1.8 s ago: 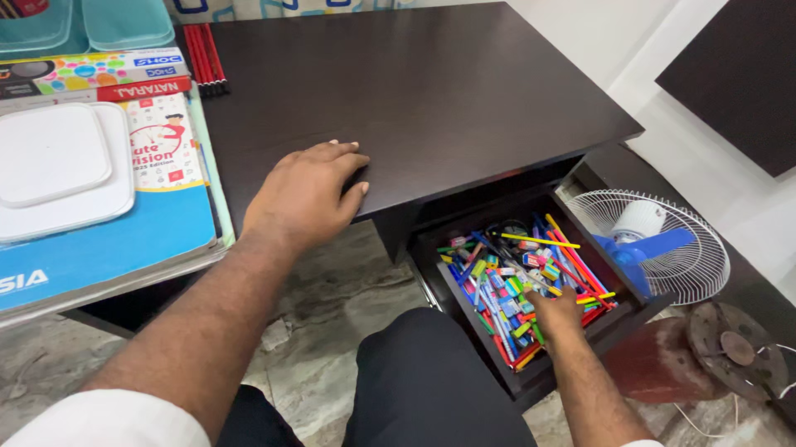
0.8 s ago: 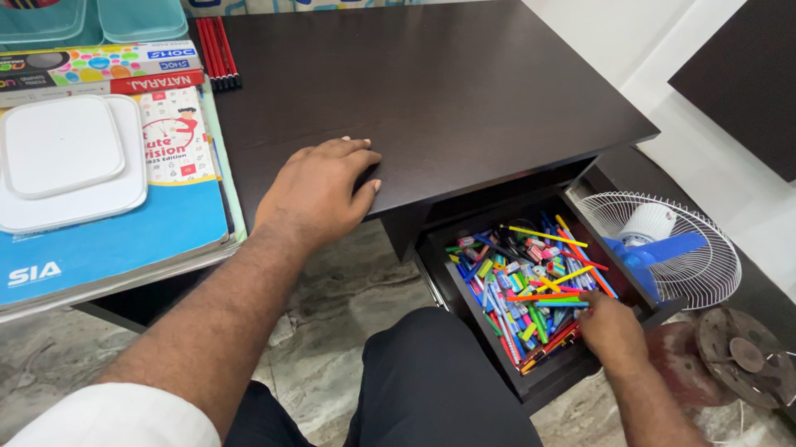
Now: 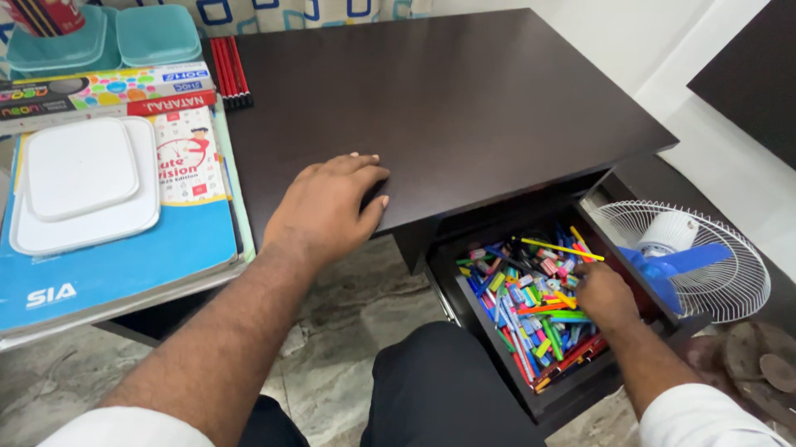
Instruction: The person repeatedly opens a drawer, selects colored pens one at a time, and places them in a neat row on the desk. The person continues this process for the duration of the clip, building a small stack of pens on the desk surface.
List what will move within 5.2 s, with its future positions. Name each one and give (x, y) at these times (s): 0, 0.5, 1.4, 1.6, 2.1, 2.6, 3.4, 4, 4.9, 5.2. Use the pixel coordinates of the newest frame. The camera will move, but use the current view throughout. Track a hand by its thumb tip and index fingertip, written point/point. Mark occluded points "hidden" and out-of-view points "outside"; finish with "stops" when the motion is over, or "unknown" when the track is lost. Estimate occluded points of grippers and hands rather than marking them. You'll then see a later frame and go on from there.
red pencil with black end: hidden (567, 243) (426, 228) (385, 233) (278, 187) (289, 137) (248, 71) stops
left hand: (380, 202)/(381, 172) (379, 203)/(380, 173) (361, 197)/(381, 181) (363, 187)/(384, 184) (216, 126)/(235, 137) (168, 157)/(173, 146) (172, 193)/(177, 171) stops
right hand: (581, 281)/(577, 270) (573, 272)/(567, 260) (424, 232)/(413, 218) (372, 236)/(362, 228) (314, 264)/(304, 240) (283, 178)/(290, 170) (246, 89)/(254, 86) (243, 80)/(253, 80) stops

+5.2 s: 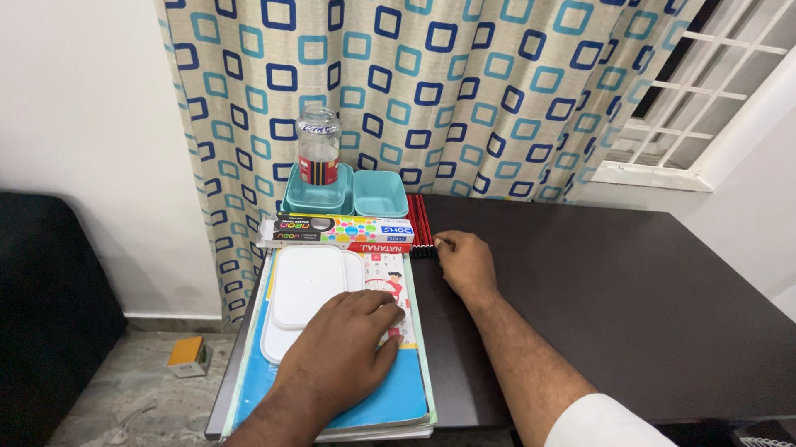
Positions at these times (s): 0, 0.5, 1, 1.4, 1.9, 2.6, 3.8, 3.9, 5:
left hand: (394, 341)/(396, 316) (391, 340)/(394, 320) (390, 340)/(391, 326) (385, 348)/(398, 324) (412, 348)/(409, 336) (512, 369)/(512, 333) (511, 365)/(510, 331) (512, 366)/(511, 331) (504, 368)/(504, 334)
right hand: (437, 240)/(434, 237) (447, 250)/(440, 247) (479, 317)/(472, 311) (601, 408)/(592, 384) outside outside outside outside outside

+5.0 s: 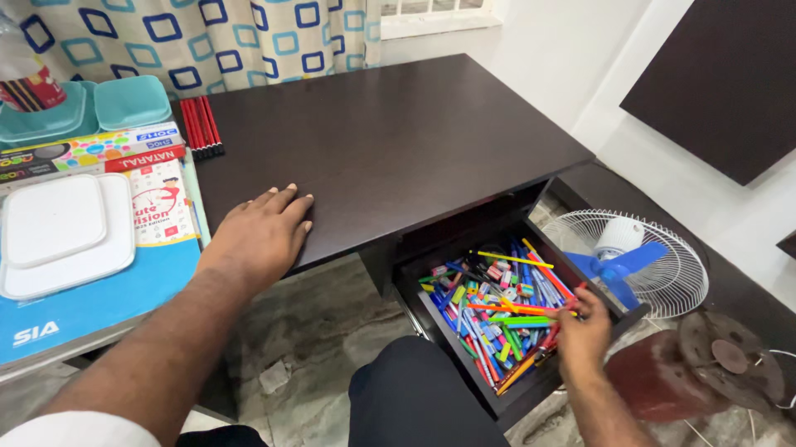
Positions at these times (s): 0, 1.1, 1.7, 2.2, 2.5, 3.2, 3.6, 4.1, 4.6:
red pencil with gold lettering: (558, 327) (273, 203) (247, 192) (228, 130) (225, 117) (219, 116) stops
left hand: (304, 227)/(303, 200) (222, 161)/(230, 173) (190, 188)/(181, 172) (195, 236)/(180, 232) (198, 234)/(184, 230) (201, 229)/(187, 224) stops
right hand: (560, 309)/(576, 290) (318, 269)/(312, 245) (270, 242)/(273, 235) (233, 154)/(244, 152) (228, 133)/(239, 132) (221, 127)/(232, 127) stops

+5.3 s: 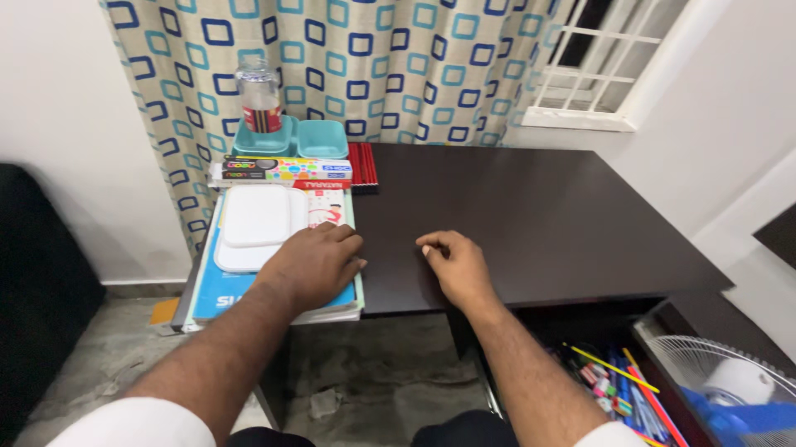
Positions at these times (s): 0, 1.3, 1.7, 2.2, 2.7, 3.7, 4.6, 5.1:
red pencil with black stripes: hidden outside outside outside (615, 435) (460, 298) (404, 198) (387, 168)
left hand: (362, 265)/(354, 252) (473, 340)/(493, 282) (473, 341)/(495, 281) (475, 341)/(496, 282) (473, 342)/(489, 283) (446, 255)/(448, 250) (319, 264)/(321, 221) (325, 260)/(324, 226)
right hand: (424, 245)/(419, 238) outside outside outside (652, 411)/(651, 407) (512, 361)/(506, 354) (416, 223)/(414, 219) (393, 179)/(395, 177)

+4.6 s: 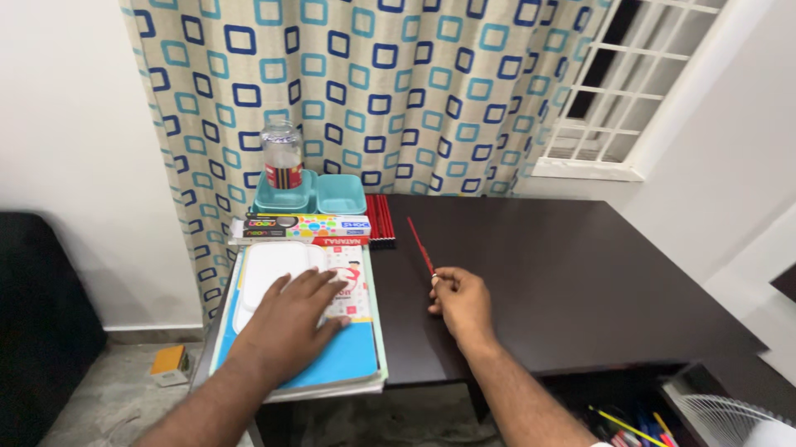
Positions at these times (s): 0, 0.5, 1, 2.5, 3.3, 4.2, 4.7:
red pencil with black stripes: (422, 250) (403, 218) (399, 220) stops
left hand: (342, 323)/(343, 277) (348, 319)/(346, 282) (349, 317)/(346, 281) (343, 318)/(343, 282) (386, 338)/(408, 309) (501, 387)/(510, 328) (499, 387)/(509, 329)
right hand: (436, 277)/(433, 272) (411, 231)/(412, 229) (407, 233)/(409, 232) (438, 302)/(434, 293) (525, 414)/(537, 359) outside/(566, 406) outside

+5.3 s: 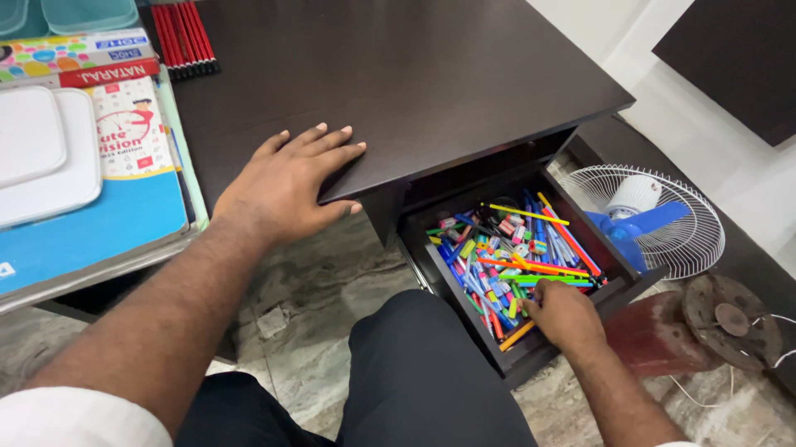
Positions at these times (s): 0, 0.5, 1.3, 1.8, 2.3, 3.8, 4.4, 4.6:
red pencil with black end: hidden (530, 287) (440, 212) (335, 183) (249, 122) (192, 27) stops
left hand: (357, 212)/(360, 143) (354, 215)/(361, 143) (359, 203)/(339, 155) (262, 121)/(272, 104) (128, 123)/(122, 87) (119, 159)/(111, 122) stops
right hand: (524, 306)/(542, 303) (539, 291)/(543, 278) (512, 219)/(509, 213) (382, 223)/(384, 208) (273, 171)/(280, 147) (205, 39)/(214, 40) (204, 42)/(210, 38) (205, 41)/(209, 36)

